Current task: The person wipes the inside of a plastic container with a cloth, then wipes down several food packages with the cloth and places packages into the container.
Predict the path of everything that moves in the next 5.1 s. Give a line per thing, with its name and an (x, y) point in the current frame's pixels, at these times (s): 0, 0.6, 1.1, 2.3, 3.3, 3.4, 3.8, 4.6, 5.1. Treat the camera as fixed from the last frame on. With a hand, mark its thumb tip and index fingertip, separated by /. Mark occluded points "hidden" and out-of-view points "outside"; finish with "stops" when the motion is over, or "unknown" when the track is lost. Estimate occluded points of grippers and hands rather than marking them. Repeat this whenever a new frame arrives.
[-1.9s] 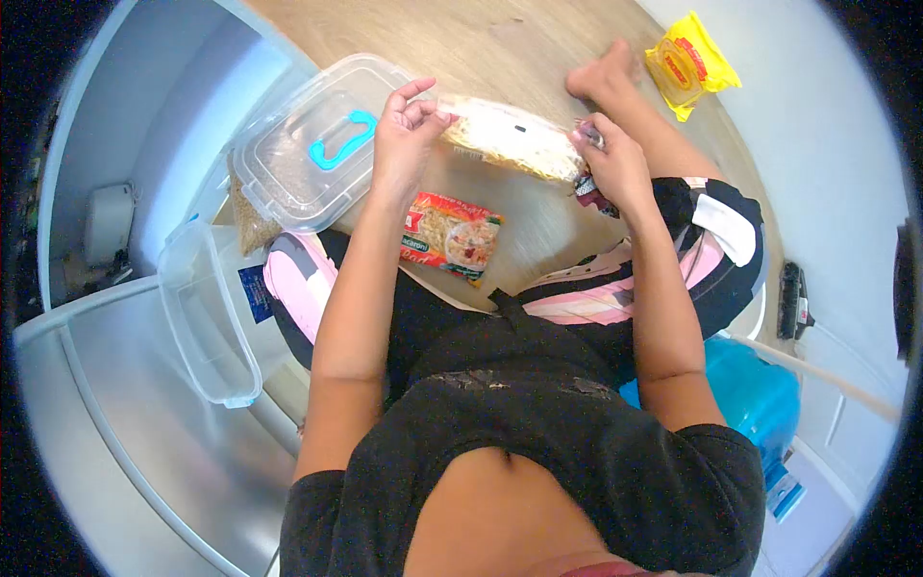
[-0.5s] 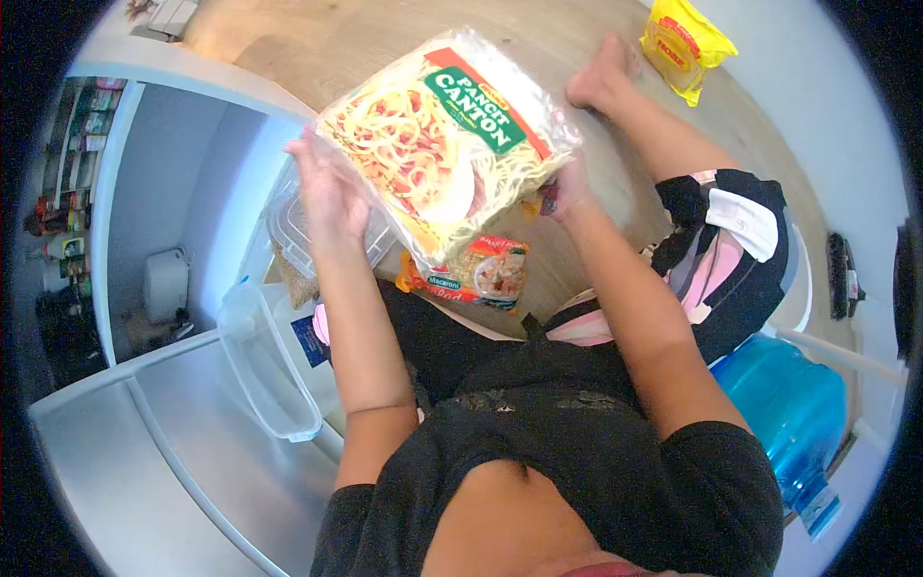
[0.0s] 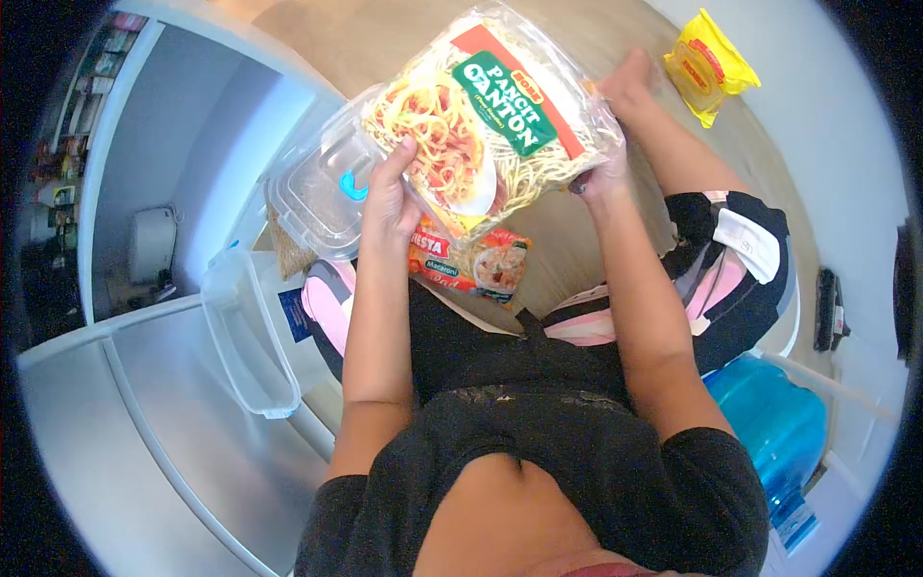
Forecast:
clear Pancit Canton noodle pack: (490, 123) (489, 106) (460, 115) (389, 140) (223, 239) (201, 303) (257, 336) (277, 300) (270, 309)
multicolored patchwork cloth: (581, 182) (454, 114) (586, 116) (368, 192) (503, 208) (496, 210) (495, 216) (503, 215) (515, 233)
left hand: (411, 139)/(423, 120) (414, 144)/(418, 126) (382, 148)/(395, 124) (431, 122)/(489, 131) (182, 311)/(200, 255) (176, 357)/(185, 323) (244, 360)/(246, 381) (264, 324)/(280, 313) (332, 258)/(332, 254)
right hand: (592, 100)/(559, 95) (443, 173)/(425, 136) (606, 98)/(592, 80) (387, 251)/(342, 254) (503, 189)/(480, 178) (494, 194)/(474, 183) (492, 202)/(472, 192) (501, 202)/(481, 194) (485, 209)/(509, 208)

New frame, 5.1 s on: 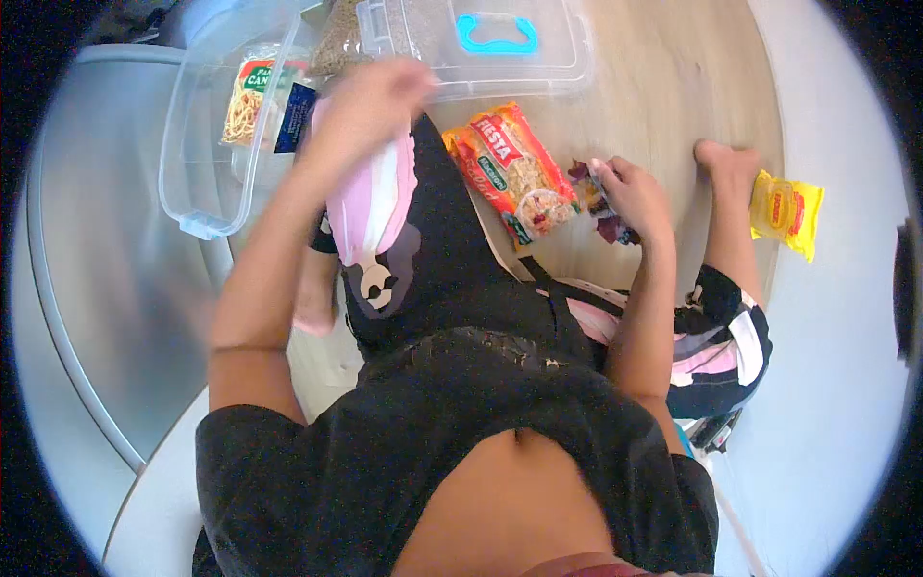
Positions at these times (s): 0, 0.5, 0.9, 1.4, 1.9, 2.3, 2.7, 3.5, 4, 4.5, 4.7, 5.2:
multicolored patchwork cloth: (603, 202) (637, 197) (695, 169) (681, 133) (726, 108) (754, 163) (675, 95) (762, 136) (761, 150) (786, 176) (707, 126) (772, 143)
orange Fiesta macaroni pack: (511, 172) (509, 170) (549, 89) (566, 108) (568, 123) (577, 88) (634, 129) (582, 129) (615, 135) (618, 146) (587, 153) (620, 145)
left hand: (428, 88)/(421, 82) (502, 113)/(498, 108) (624, 68)/(629, 77) (671, 105)/(680, 112) (712, 149)/(705, 138) (671, 74)/(672, 81) (653, 94)/(657, 107) (698, 131)/(697, 134) (690, 132)/(685, 124) (679, 131)/(681, 126) (692, 134)/(688, 131) (685, 133)/(680, 133)
right hand: (599, 164)/(609, 176) (647, 157)/(648, 170) (731, 158)/(717, 144) (703, 120)/(692, 110) (748, 105)/(711, 108) (789, 169)/(769, 134) (705, 89)/(694, 91) (751, 131)/(727, 124) (808, 175)/(776, 142) (806, 170)/(792, 152) (713, 138)/(716, 113) (817, 146)/(776, 116)

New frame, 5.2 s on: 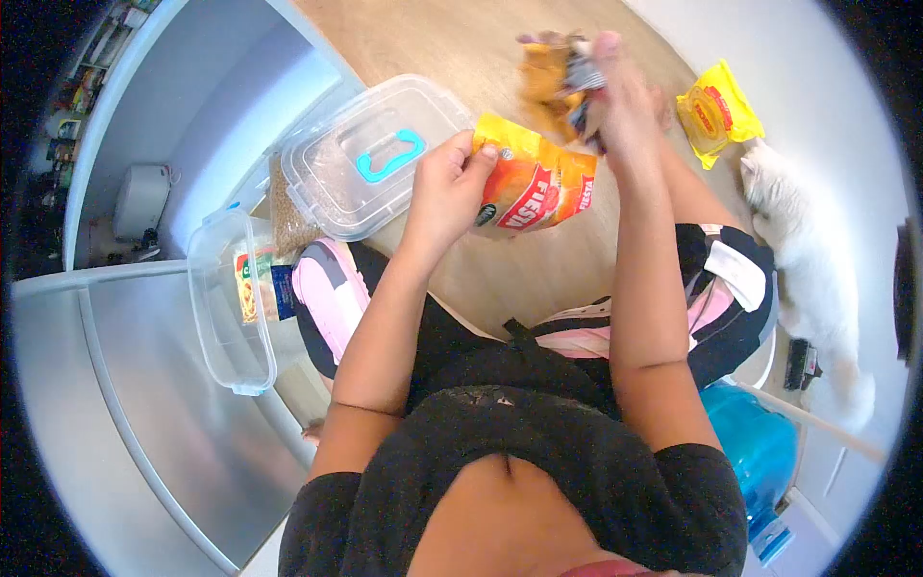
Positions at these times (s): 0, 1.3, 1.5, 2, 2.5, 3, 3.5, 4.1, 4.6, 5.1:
multicolored patchwork cloth: (562, 87) (483, 91) (544, 74) (562, 158) (509, 195) (589, 97) (528, 114) (496, 163) (549, 136) (515, 150)
orange Fiesta macaroni pack: (531, 180) (483, 176) (492, 169) (447, 131) (426, 114) (427, 129) (427, 133) (392, 124) stops
left hand: (492, 152)/(497, 153) (456, 136)/(470, 130) (457, 136)/(469, 128) (390, 108)/(393, 91) (310, 120)/(328, 96) (399, 122)/(401, 109) (395, 136)/(401, 118) (370, 140)/(367, 113) (351, 138)/(354, 114) (366, 146)/(362, 117)
right hand: (591, 43)/(552, 61) (489, 117)/(484, 108) (554, 78)/(553, 68) (584, 126)/(559, 147) (529, 135)/(489, 129) (571, 92)/(554, 91) (539, 102)/(544, 82) (479, 142)/(472, 126) (572, 115)/(554, 110) (489, 129)/(485, 134)

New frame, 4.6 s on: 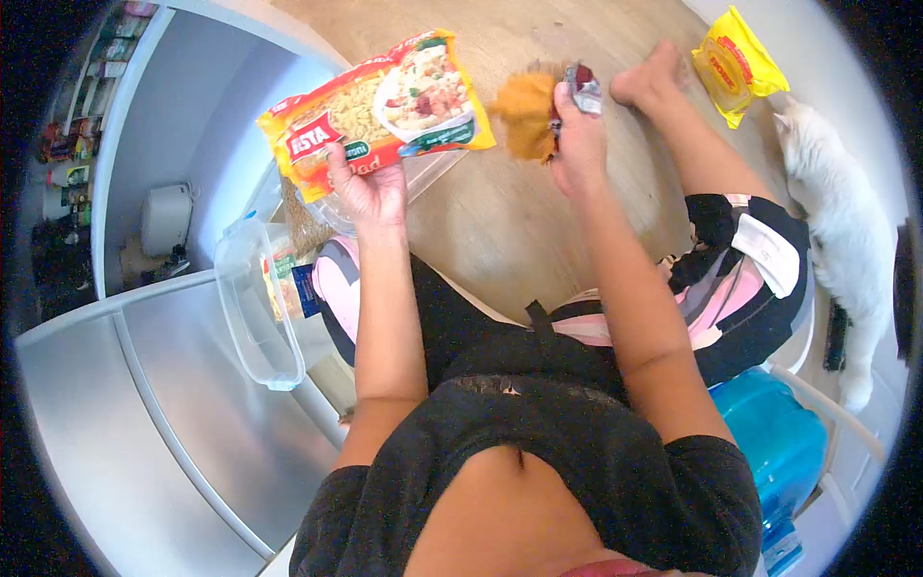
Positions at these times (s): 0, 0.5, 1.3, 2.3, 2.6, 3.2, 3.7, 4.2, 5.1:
multicolored patchwork cloth: (545, 110) (501, 131) (553, 111) (548, 90) (413, 162) (393, 163) (481, 116) (581, 75) (382, 196)
orange Fiesta macaroni pack: (375, 115) (369, 122) (405, 131) (417, 139) (388, 131) hidden hidden hidden (385, 143)
left hand: (332, 144)/(337, 116) (343, 152)/(342, 120) (382, 167)/(376, 139) (373, 152)/(382, 127) (391, 140)/(427, 118) unknown
right hand: (566, 83)/(547, 81) (467, 114)/(467, 118) (515, 83)/(527, 87) (498, 92)/(518, 83) (407, 245)/(383, 232) (369, 242)/(340, 210) (466, 120)/(475, 107) (615, 35)/(575, 42) (383, 272)/(358, 254)

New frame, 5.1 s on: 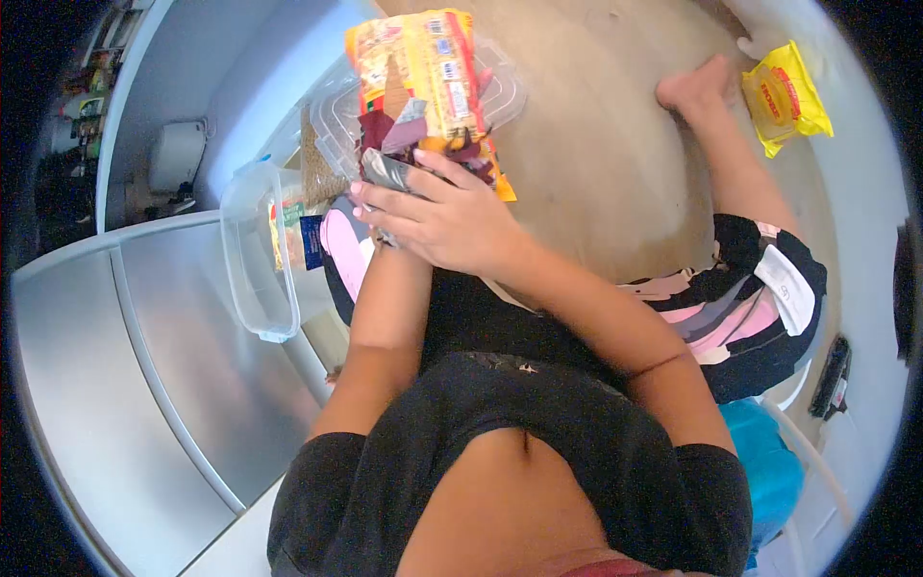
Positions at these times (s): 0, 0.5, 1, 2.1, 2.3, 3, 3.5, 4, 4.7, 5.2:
multicolored patchwork cloth: (411, 156) (436, 96) (581, 104) (471, 120) (499, 112) (499, 124) (504, 131) (497, 143) (558, 105) (826, 125)
orange Fiesta macaroni pack: (421, 101) (396, 113) (463, 140) (229, 248) (139, 410) (227, 308) (235, 319) (255, 300) (294, 272) (294, 272)
left hand: (388, 91)/(446, 62) (371, 102)/(425, 68) (414, 111)/(475, 94) (258, 229)/(245, 208) (197, 293)/(186, 296) (261, 283)/(265, 281) (255, 278)/(249, 279) (317, 292)/(276, 264) (277, 252)/(257, 234) (283, 157)/(281, 142)
right hand: (400, 236)/(377, 213) (427, 160)/(405, 109) (590, 68)/(584, 56) (459, 89)/(466, 51) (490, 81)/(496, 61) (493, 87)/(496, 78) (496, 99)/(500, 92) (486, 110)/(491, 104) (564, 61)/(556, 72) (829, 111)/(838, 106)

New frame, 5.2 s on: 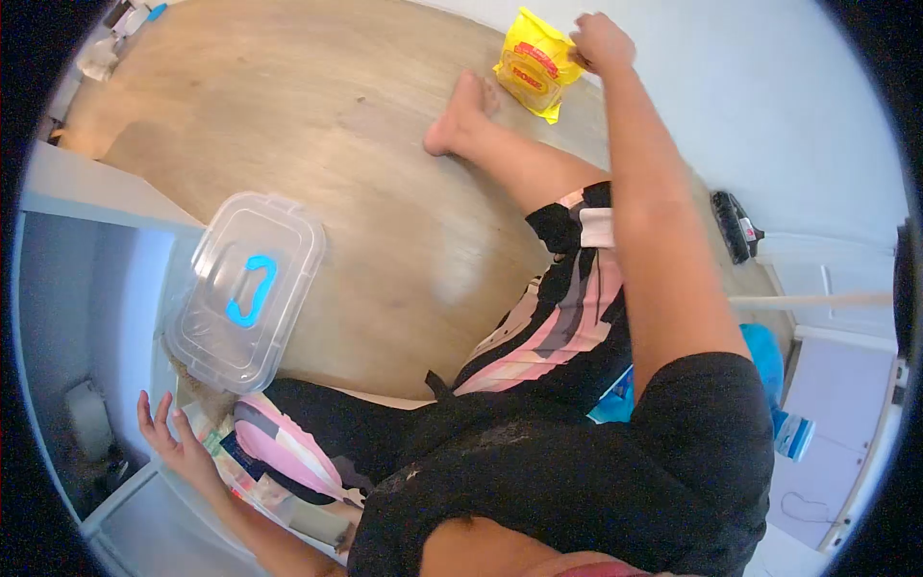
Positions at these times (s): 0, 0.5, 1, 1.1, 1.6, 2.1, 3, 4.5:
multicolored patchwork cloth: (581, 58) (580, 71) (575, 93) (563, 85) (613, 117) (655, 19) (484, 201) (317, 240)
yellow noodle pack: (538, 65) (529, 66) (525, 70) (521, 68) (553, 94) (542, 38) (393, 240) (320, 258)
left hand: (174, 410)/(165, 397) (198, 391)/(196, 379) (211, 386)/(208, 374) (212, 388)/(209, 376) (222, 316)/(223, 302) (343, 150)/(362, 138) (380, 287)/(343, 238) (262, 281)/(267, 263)
right hand: (577, 44)/(584, 31) (572, 45)/(578, 45) (560, 63)/(563, 61) (554, 52)/(562, 50) (602, 81)/(610, 80) outside (449, 188)/(432, 175) (525, 222)/(536, 183)

